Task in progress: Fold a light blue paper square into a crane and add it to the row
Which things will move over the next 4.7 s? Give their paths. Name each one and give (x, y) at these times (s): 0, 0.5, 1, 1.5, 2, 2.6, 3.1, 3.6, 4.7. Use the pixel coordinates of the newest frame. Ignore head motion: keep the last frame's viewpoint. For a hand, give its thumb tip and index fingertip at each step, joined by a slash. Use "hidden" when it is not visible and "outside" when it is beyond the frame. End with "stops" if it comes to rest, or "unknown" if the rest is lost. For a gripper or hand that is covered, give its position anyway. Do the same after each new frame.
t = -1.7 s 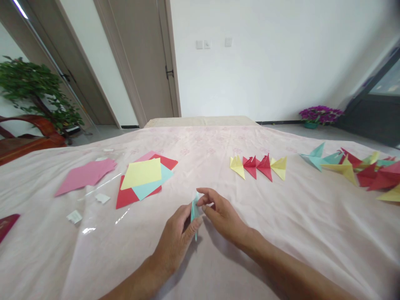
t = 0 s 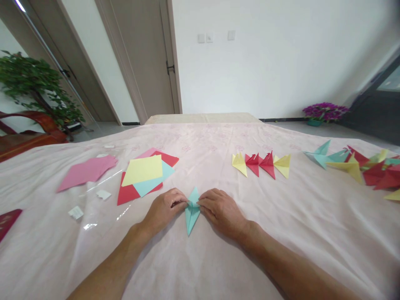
light blue folded paper: (193, 211) (193, 208) (193, 209) (193, 209) (194, 210) (198, 209) (196, 201) (197, 199) (195, 193)
left hand: (188, 203)/(190, 206) (188, 200)/(186, 204) (186, 201)/(186, 202) (187, 200)/(191, 199) (192, 208)/(193, 194) (202, 226)/(201, 199) (206, 225)/(203, 199) stops
right hand: (200, 207)/(199, 210) (202, 203)/(205, 207) (204, 202)/(205, 203) (200, 203)/(199, 202) (198, 203)/(199, 201) (202, 200)/(199, 196) (203, 196)/(198, 195) (203, 195)/(198, 194) (205, 196)/(193, 187)

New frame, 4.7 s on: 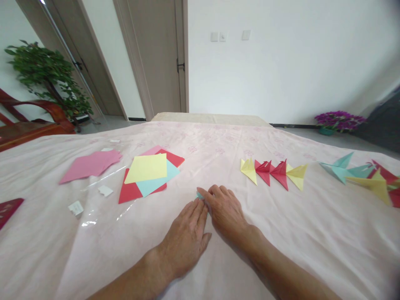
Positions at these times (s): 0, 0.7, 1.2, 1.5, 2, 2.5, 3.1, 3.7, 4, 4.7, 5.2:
light blue folded paper: (201, 198) (200, 208) (201, 208) (200, 207) (199, 212) (201, 209) (202, 214) stops
left hand: (211, 233)/(209, 208) (210, 232)/(209, 207) (211, 233)/(209, 208) (208, 244)/(206, 218) (202, 239)/(202, 240) (200, 225)/(199, 228) (200, 223)/(203, 201) (202, 224)/(204, 199) stops
right hand: (212, 203)/(199, 192) (210, 204)/(203, 201) (209, 205)/(201, 201) (211, 206)/(202, 203) (212, 205)/(202, 203) (209, 204)/(206, 199) stops

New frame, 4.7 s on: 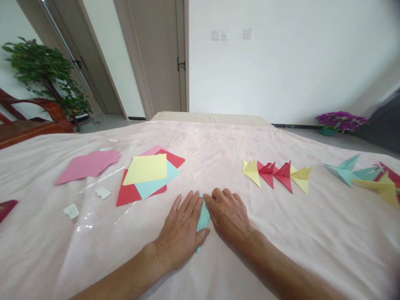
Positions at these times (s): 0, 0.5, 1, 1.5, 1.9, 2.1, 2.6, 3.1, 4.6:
light blue folded paper: (204, 217) (204, 218) (205, 219) (206, 218) (206, 220) (205, 216) (200, 219) (201, 220) (201, 232)
left hand: (208, 229)/(205, 201) (205, 229)/(206, 201) (205, 229)/(207, 203) (207, 229)/(208, 206) (206, 236)/(210, 209) (205, 251)/(211, 217) (195, 255)/(202, 247) (196, 227)/(192, 216) (196, 228)/(201, 233)
right hand: (211, 205)/(207, 203) (212, 206)/(208, 205) (210, 202)/(207, 201) (210, 199)/(206, 198) (211, 202)/(205, 199) (212, 202)/(205, 199) (215, 197)/(208, 197) (215, 222)/(214, 218) (212, 228)/(208, 233)

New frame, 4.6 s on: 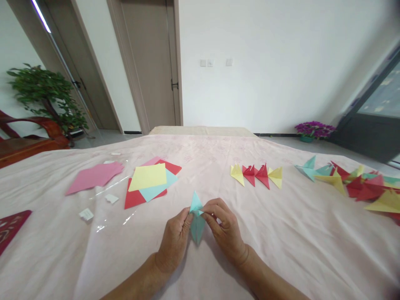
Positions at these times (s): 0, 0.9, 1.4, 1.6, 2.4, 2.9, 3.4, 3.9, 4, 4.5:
left hand: (193, 214)/(197, 219) (194, 213)/(196, 206) (195, 210)/(197, 213) (191, 207)/(193, 215) (195, 208)/(201, 209) (196, 210)/(202, 210) (195, 210)/(197, 220) (197, 209)/(198, 216) (197, 210)/(200, 211) (196, 206)/(199, 209)
right hand: (204, 212)/(201, 216) (204, 212)/(204, 218) (202, 215)/(204, 214) (199, 218)/(201, 219) (204, 217)/(212, 226) (204, 217)/(201, 223) (204, 216)/(203, 223) (204, 215)/(207, 226) (205, 215)/(208, 226) (203, 218)/(207, 229)

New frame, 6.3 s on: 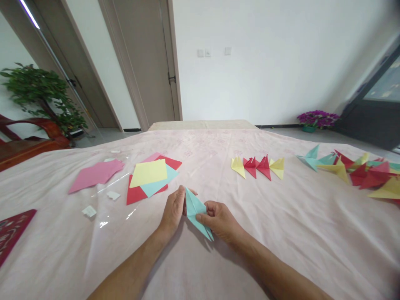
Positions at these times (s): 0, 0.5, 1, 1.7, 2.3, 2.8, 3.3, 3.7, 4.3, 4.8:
light blue folded paper: (197, 213) (201, 205) (203, 211) (197, 220) (197, 221) (198, 219) stops
left hand: (187, 186)/(196, 195) (193, 200)/(188, 200) (197, 208)/(199, 210) (185, 223)/(195, 220) (195, 227)/(192, 220) (195, 222)/(194, 218) (196, 222)/(195, 219) (198, 226)/(194, 219) (195, 218)/(195, 218) (199, 219)/(195, 220)
right hand: (196, 218)/(203, 216) (208, 209)/(207, 211) (212, 212)/(201, 210) (206, 217)/(198, 217) (205, 216)/(199, 217) stops

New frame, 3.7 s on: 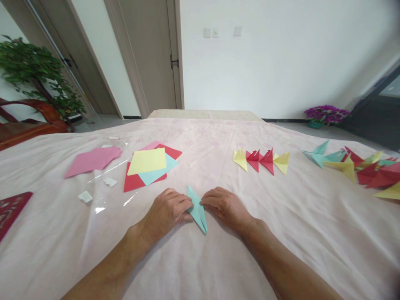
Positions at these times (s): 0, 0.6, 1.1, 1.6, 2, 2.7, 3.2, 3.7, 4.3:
light blue folded paper: (197, 209) (197, 208) (200, 210) (198, 208) (196, 202) (195, 201) (195, 209) (195, 213) (194, 204)
left hand: (196, 217)/(192, 210) (193, 209)/(194, 208) (198, 209)/(194, 210) (195, 207)/(192, 210) (193, 204)/(191, 206) (190, 204)/(191, 206) (176, 204)/(186, 202) (189, 211)/(188, 206) (189, 200)/(187, 203)
right hand: (205, 205)/(199, 207) (205, 204)/(200, 206) (206, 205)/(199, 206) (207, 204)/(199, 205) (205, 207)/(197, 205) (207, 204)/(199, 204) (211, 204)/(200, 204) (206, 208)/(198, 207) (206, 206)/(199, 192)

